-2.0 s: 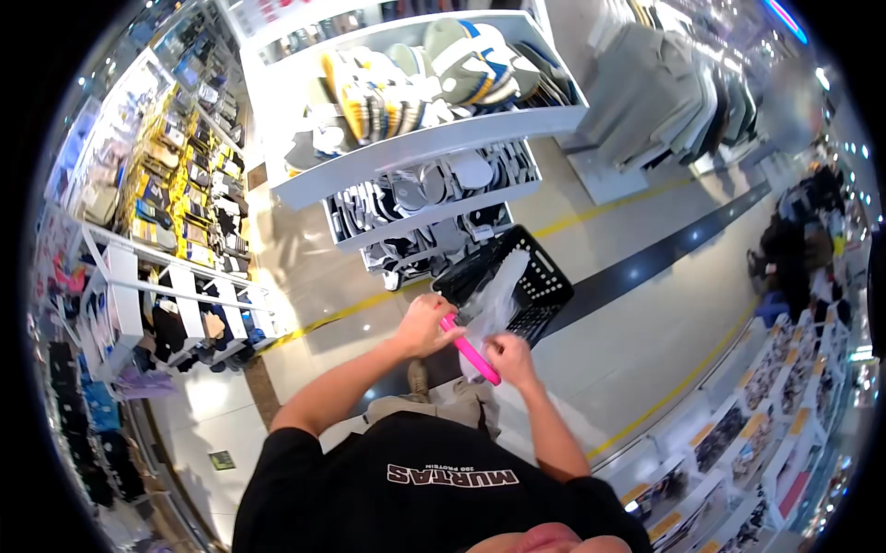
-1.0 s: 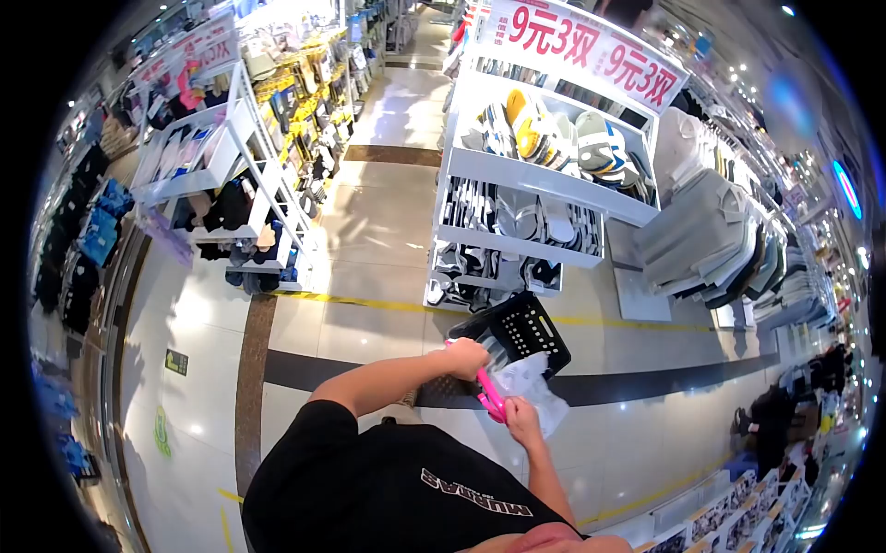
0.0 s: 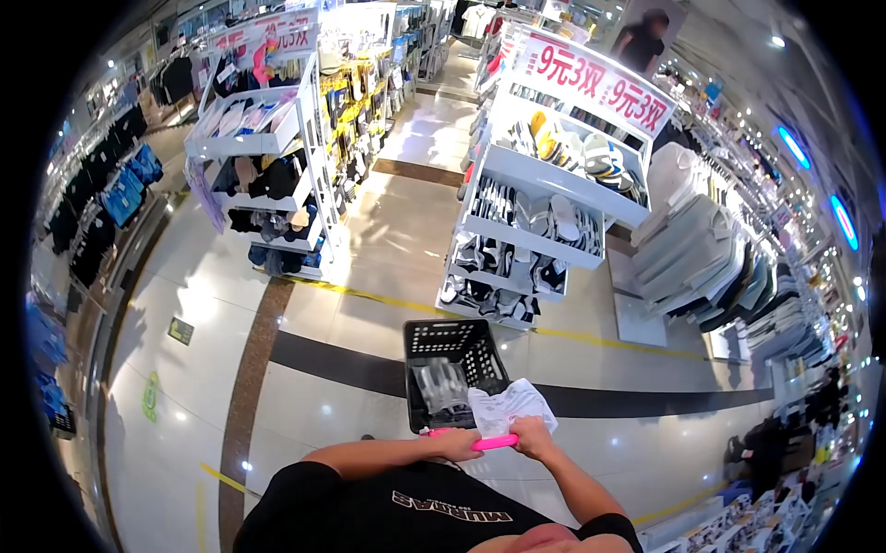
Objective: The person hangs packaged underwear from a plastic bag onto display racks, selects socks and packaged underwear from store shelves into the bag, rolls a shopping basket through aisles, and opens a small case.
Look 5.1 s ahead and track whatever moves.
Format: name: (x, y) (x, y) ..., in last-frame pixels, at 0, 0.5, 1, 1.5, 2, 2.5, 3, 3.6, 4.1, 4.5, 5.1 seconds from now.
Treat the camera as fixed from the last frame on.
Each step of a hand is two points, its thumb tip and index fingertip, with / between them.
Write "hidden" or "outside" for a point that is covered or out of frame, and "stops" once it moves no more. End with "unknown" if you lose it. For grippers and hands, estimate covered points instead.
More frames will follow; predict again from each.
black shopping basket with pink handle: (454, 376) (433, 378) (396, 352) (387, 297) (393, 261) (383, 208) (381, 170) (400, 149) (409, 133) (409, 118) (416, 106)
translucent white plastic bag: (512, 409) (507, 400) (468, 361) (435, 318) (446, 264) (417, 206) (404, 169) (415, 146) (425, 133) (429, 117) (447, 70)
left hand: (482, 458)/(474, 449) (494, 458)/(490, 449) (462, 415)/(459, 408) (397, 344)/(396, 342) (403, 287)/(395, 288) (375, 220)/(371, 221) (364, 173)/(360, 172) (376, 141)/(372, 140) (388, 125)/(384, 123) (395, 110)/(389, 109) (402, 92)/(398, 90)
right hand: (509, 441)/(515, 437) (518, 426)/(524, 424) (490, 381)/(494, 380) (434, 330)/(438, 330) (430, 275)/(432, 276) (397, 215)/(400, 218) (385, 175)/(388, 177) (388, 143)/(392, 145) (399, 126)/(401, 129) (405, 115)/(407, 114) (445, 76)/(455, 75)

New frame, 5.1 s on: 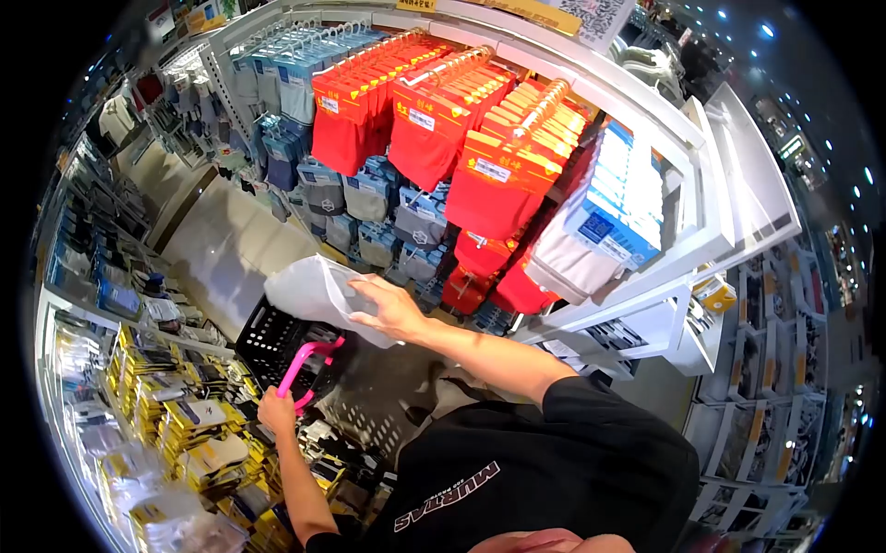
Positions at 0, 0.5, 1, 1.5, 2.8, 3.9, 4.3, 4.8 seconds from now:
black shopping basket with pink handle: (288, 346) (261, 310) (248, 286) (231, 288) stops
translucent white plastic bag: (323, 296) (371, 270) (343, 255) (296, 266) (305, 316) (289, 268) (268, 268) (256, 267)
bunch of red underwear packs: (429, 135) (429, 135) (429, 135) (429, 135) (425, 135) (328, 227) (294, 257) (298, 274)
left hand: (286, 390)/(278, 397) (241, 355)/(236, 361) (229, 326)/(211, 311) (289, 255)/(291, 239) (286, 306)/(282, 297) (279, 248)/(282, 255) (277, 238)/(280, 250) (270, 243)/(270, 242)
right hand: (354, 317)/(353, 285) (378, 263)/(366, 255) (354, 253)/(352, 242) (300, 248)/(300, 243) (417, 114)/(479, 124) (339, 239)/(368, 203) (295, 270)/(312, 240) (293, 276)/(306, 256)

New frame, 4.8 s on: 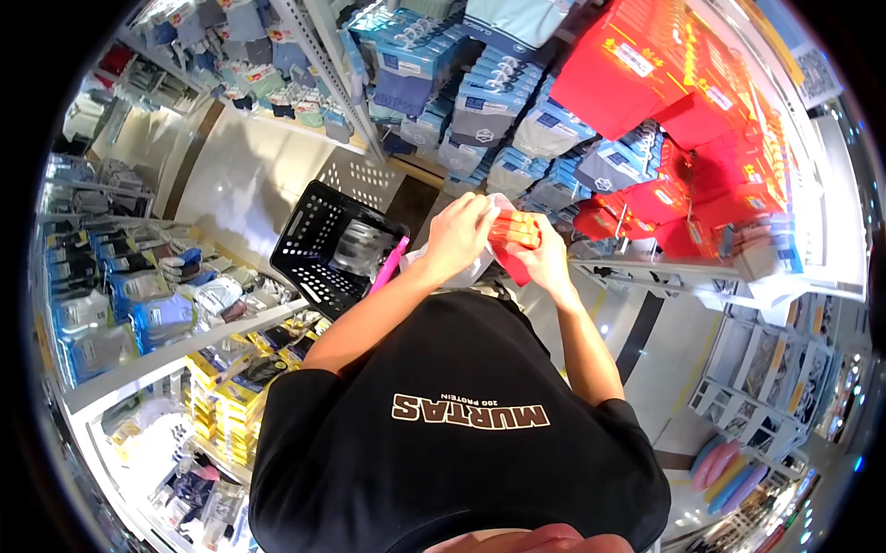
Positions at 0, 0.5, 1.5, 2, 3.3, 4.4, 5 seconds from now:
translucent white plastic bag: (473, 246) (479, 253) (475, 228) (516, 252) (501, 245) (508, 241) (509, 217)
bunch of red underwear packs: (514, 242) (500, 252) (482, 265) hidden (490, 241) (493, 234) hidden
bunch of red underwear packs: (703, 111) (703, 111) (703, 111) (703, 111) (696, 105) (668, 239) (565, 234)
left hand: (495, 212)/(487, 208) (528, 289)/(525, 284) (482, 269)/(487, 266) (504, 263)/(515, 254) (470, 209)/(471, 213) (484, 198)/(489, 201) (514, 189)/(517, 192)
right hand: (509, 245)/(523, 219) (475, 244)/(470, 235) (476, 235)/(478, 223) (484, 233)/(489, 224) (720, 98)/(737, 98) (672, 256)/(703, 227) (592, 255)/(603, 212)

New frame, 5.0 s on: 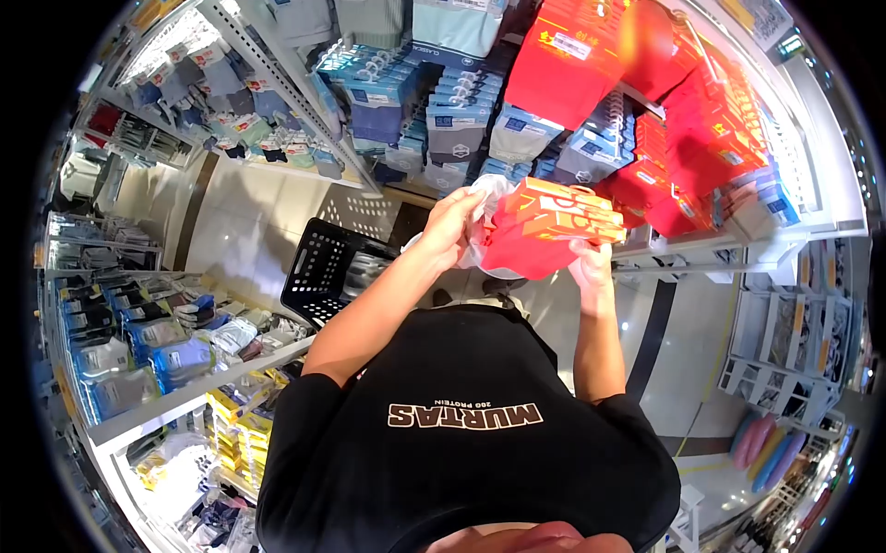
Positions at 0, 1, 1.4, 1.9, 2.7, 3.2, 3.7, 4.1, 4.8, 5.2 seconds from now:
translucent white plastic bag: (485, 221) (397, 311) (511, 270) (549, 271) (533, 239) (476, 224) (435, 232) (471, 251) (276, 294) (301, 237)
bunch of red underwear packs: (544, 229) (510, 262) (498, 274) (478, 255) (472, 242) (476, 227) hidden hidden hidden hidden
bunch of red underwear packs: (662, 55) (662, 55) (662, 55) (659, 58) (682, 94) (616, 200) (489, 227) (464, 227) (420, 229) (343, 215)
left hand: (484, 194)/(488, 197) (542, 254)/(543, 256) (477, 222)/(482, 223) (458, 225)/(464, 227) (443, 212)/(452, 212) (452, 194)/(459, 196) (444, 194)/(451, 195) (495, 236)/(501, 234) (387, 173)/(397, 174) (310, 211)/(317, 211)
right hand: (570, 244)/(576, 201) (490, 262)/(491, 249) (525, 263)/(514, 239) (660, 53)/(696, 69) (684, 87)/(700, 75) (636, 213)/(658, 179) (489, 239)/(502, 210) (472, 259)/(474, 245) (471, 260)/(469, 231) (494, 275)/(495, 261)

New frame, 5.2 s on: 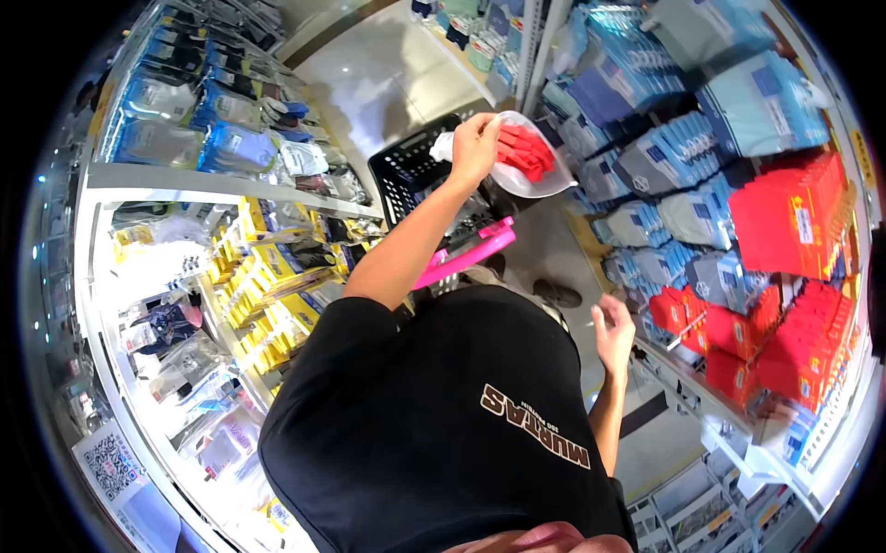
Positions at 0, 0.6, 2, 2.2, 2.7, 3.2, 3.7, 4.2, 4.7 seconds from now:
black shopping basket with pink handle: (436, 187) (436, 187) (430, 181) (423, 164) (405, 129) (386, 89) (365, 65) (351, 47) (340, 36)
translucent white plastic bag: (523, 156) (446, 213) (391, 129) stops
bunch of red underwear packs: (523, 151) (447, 213) (432, 212) hidden hidden hidden hidden hidden hidden
left hand: (497, 121)/(502, 125) (419, 200)/(418, 201) (477, 217)/(471, 223) (441, 184)/(434, 195) (402, 130)/(398, 147) (375, 66)/(373, 79) (349, 34)/(348, 47) (332, 12)/(332, 23) (325, 8)/(315, 13)
right hand: (595, 309)/(604, 298) (582, 352)/(592, 343) (480, 239)/(479, 232) (466, 204)/(462, 200) (424, 141)/(430, 136) (397, 75)/(399, 71) (367, 38)/(370, 35) (350, 17)/(354, 14) (339, 0)/outside

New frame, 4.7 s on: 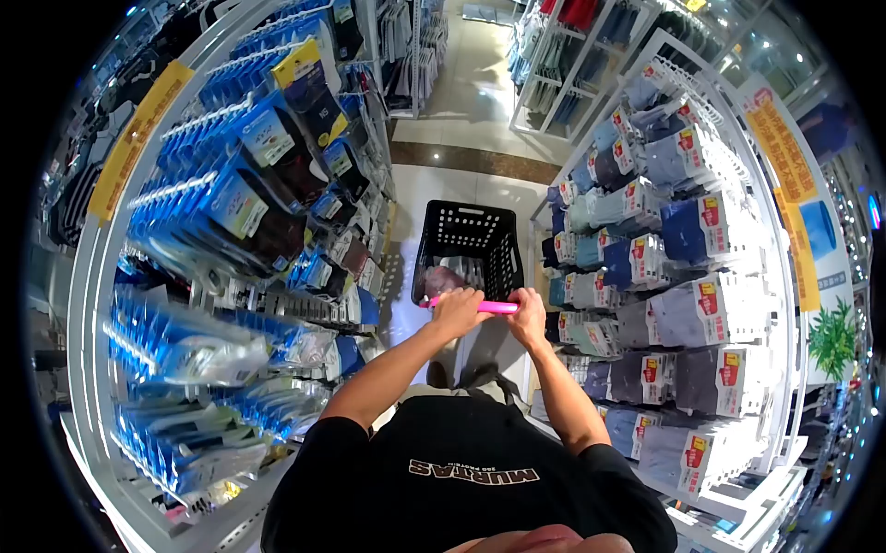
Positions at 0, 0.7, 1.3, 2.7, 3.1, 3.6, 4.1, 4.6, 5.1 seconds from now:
black shopping basket with pink handle: (468, 257) (466, 219) (470, 203) (464, 186) stops
left hand: (491, 315)/(477, 304) (499, 233)/(485, 221) (547, 187)/(544, 177) (492, 217)/(487, 218) (501, 247)/(503, 251) (519, 291)/(523, 293) (501, 267)/(510, 268) (491, 252)/(502, 253) (601, 279)/(605, 288)
right hand: (511, 309)/(513, 302) (514, 231)/(517, 220) (533, 196)/(538, 184) (518, 290)/(510, 300) (518, 341)/(508, 349) (518, 353)/(508, 360) (512, 359)/(502, 366) (509, 363)/(500, 368) (559, 370)/(559, 372)

